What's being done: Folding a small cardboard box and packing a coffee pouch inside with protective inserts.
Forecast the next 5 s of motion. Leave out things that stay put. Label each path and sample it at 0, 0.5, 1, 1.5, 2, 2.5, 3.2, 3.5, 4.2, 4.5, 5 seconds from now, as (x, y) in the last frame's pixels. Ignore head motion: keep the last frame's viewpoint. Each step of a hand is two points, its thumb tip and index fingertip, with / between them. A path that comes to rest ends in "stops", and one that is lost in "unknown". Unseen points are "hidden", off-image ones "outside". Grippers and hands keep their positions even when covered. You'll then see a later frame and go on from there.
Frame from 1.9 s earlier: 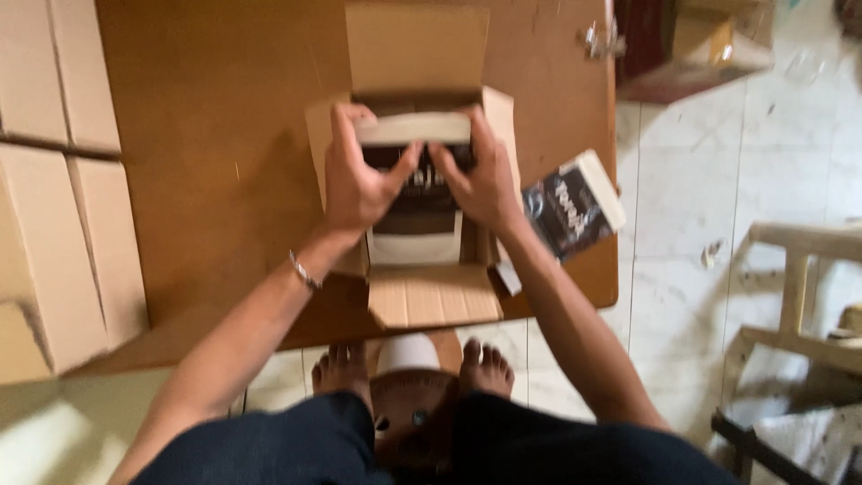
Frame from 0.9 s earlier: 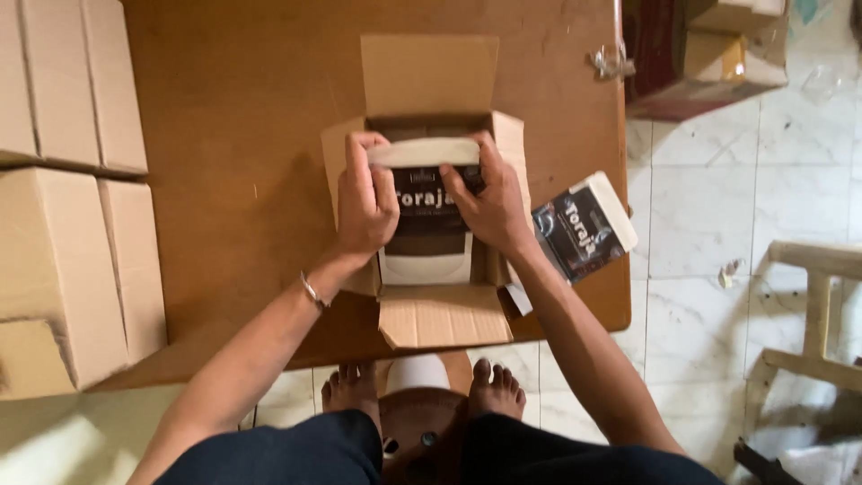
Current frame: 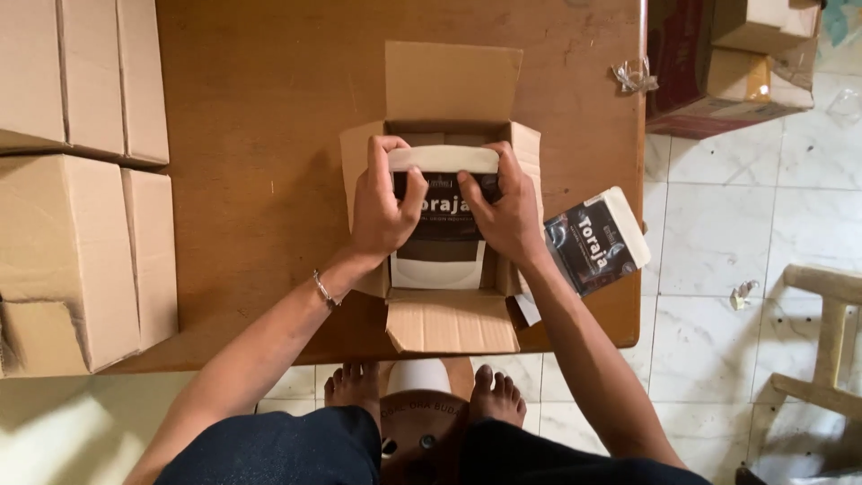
left hand: (409, 171)/(408, 155) (408, 168)/(410, 156) (406, 169)/(408, 154) (413, 178)/(409, 157) (403, 173)/(410, 158) (398, 175)/(407, 161) (409, 177)/(407, 165) (431, 181)/(405, 163) (413, 181)/(408, 164) stops
right hand: (464, 175)/(475, 158) (464, 176)/(470, 159) (473, 169)/(475, 164) (486, 163)/(475, 159) (485, 166)/(475, 158) (483, 169)/(475, 163) (478, 175)/(481, 173) (451, 178)/(473, 173) (469, 176)/(476, 175) stops

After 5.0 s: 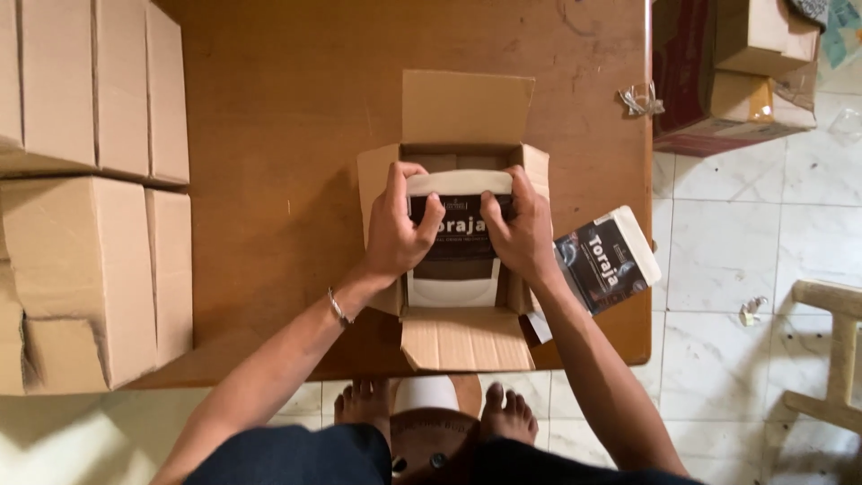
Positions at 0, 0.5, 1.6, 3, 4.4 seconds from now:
left hand: (435, 200)/(428, 185) (434, 196)/(430, 182) (436, 200)/(428, 179) (436, 207)/(426, 187) (458, 203)/(424, 187)
right hand: (488, 198)/(493, 189) (487, 195)/(491, 185) (486, 193)/(503, 160) (491, 198)/(490, 188) (472, 198)/(493, 194)

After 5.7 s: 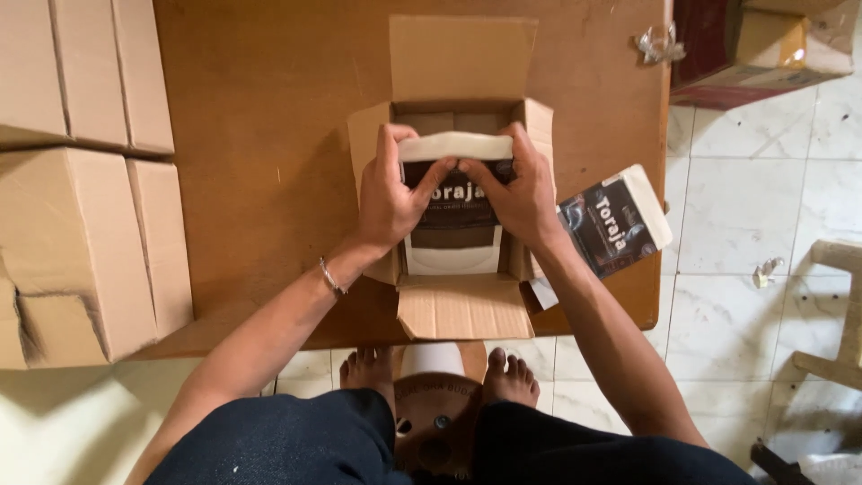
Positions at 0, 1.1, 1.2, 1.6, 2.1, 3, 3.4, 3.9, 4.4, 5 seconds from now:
left hand: (451, 161)/(417, 144) (459, 164)/(416, 141) (458, 163)/(418, 141) (460, 168)/(415, 143) (457, 166)/(413, 145) (455, 161)/(412, 142) (448, 158)/(411, 141) (432, 155)/(413, 143) (431, 151)/(419, 144) (441, 154)/(418, 142)
right hand: (460, 163)/(489, 156) (465, 160)/(491, 149) (465, 161)/(490, 149) (466, 159)/(490, 146) (465, 157)/(487, 141) (462, 160)/(488, 142) (469, 151)/(483, 142) (457, 161)/(488, 147) (485, 144)/(494, 144) (481, 156)/(488, 156)

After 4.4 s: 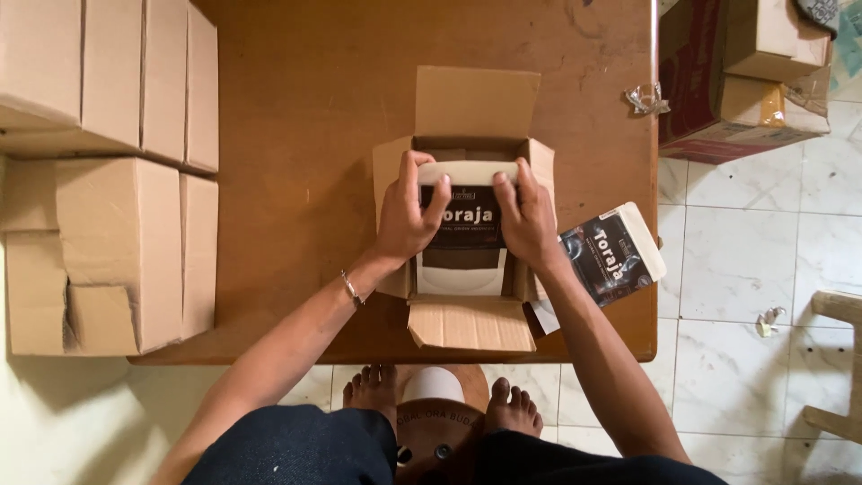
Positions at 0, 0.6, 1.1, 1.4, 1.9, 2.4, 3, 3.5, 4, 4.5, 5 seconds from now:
left hand: (447, 177)/(437, 172) (455, 182)/(436, 171) (454, 183)/(437, 172) (452, 183)/(435, 170) (450, 186)/(435, 172) (449, 188)/(435, 174) (454, 190)/(438, 173) (454, 189)/(440, 175) (439, 187)/(435, 176) (437, 189)/(438, 178) (461, 192)/(435, 177)
right hand: (494, 176)/(501, 177) (490, 186)/(496, 188) (482, 189)/(501, 187) (474, 195)/(512, 166) (468, 193)/(506, 166) (476, 194)/(498, 181) (475, 186)/(503, 162) (475, 191)/(509, 160) (495, 188)/(501, 188) (510, 188)/(512, 187) (474, 195)/(504, 194)

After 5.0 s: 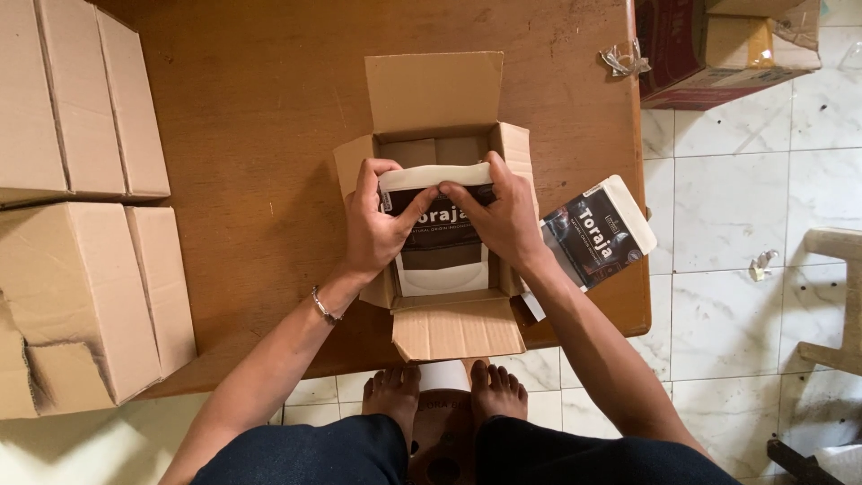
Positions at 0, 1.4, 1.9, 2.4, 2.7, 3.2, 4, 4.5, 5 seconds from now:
cream coffee pouch with dark Toraja label: (439, 230) (433, 231) (432, 230) (432, 235) (432, 232) (428, 232) (429, 235) (433, 233) (448, 214)
left hand: (431, 190)/(401, 176) (421, 184)/(403, 168) (379, 189)/(393, 169) (375, 191)/(389, 168) (394, 191)/(399, 173) (384, 189)/(393, 173) (387, 193)/(392, 181) (387, 191)/(387, 165) (425, 254)/(438, 185)
right hand: (446, 190)/(478, 185) (443, 185)/(465, 194) (465, 174)/(468, 187) (443, 196)/(474, 189) (470, 172)/(472, 190) (452, 182)/(467, 193) (455, 183)/(468, 191) (473, 170)/(459, 143) (474, 180)/(465, 177)

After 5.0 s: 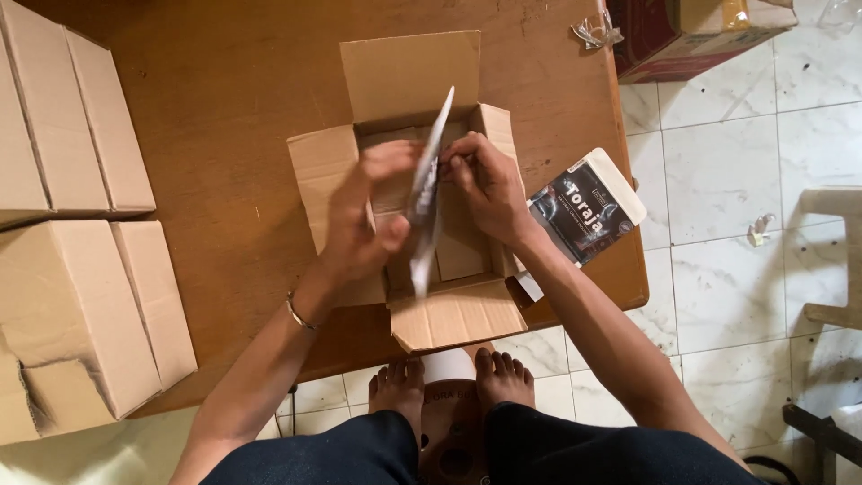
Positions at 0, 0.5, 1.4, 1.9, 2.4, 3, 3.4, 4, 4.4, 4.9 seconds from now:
cream coffee pouch with dark Toraja label: (430, 193) (463, 201) (415, 147) (416, 155) (410, 163) (426, 169) (429, 170) (433, 172) (425, 173) (436, 166)
left hand: (406, 231)/(414, 162) (441, 173)/(418, 99) (363, 127)/(347, 113) (371, 129)/(355, 123) (371, 168)/(367, 169) (376, 174)/(389, 143) (390, 179)/(398, 165) (397, 182)/(408, 184) (376, 177)/(398, 194) (419, 194)/(402, 172)
right hand: (455, 159)/(445, 157) (450, 153)/(449, 147) (475, 150)/(453, 141) (464, 148)/(477, 95) (457, 163)/(467, 117) (475, 132)/(482, 109) (479, 131)/(465, 135) (488, 123)/(472, 125) (480, 131)/(471, 121) (477, 130)/(481, 100)

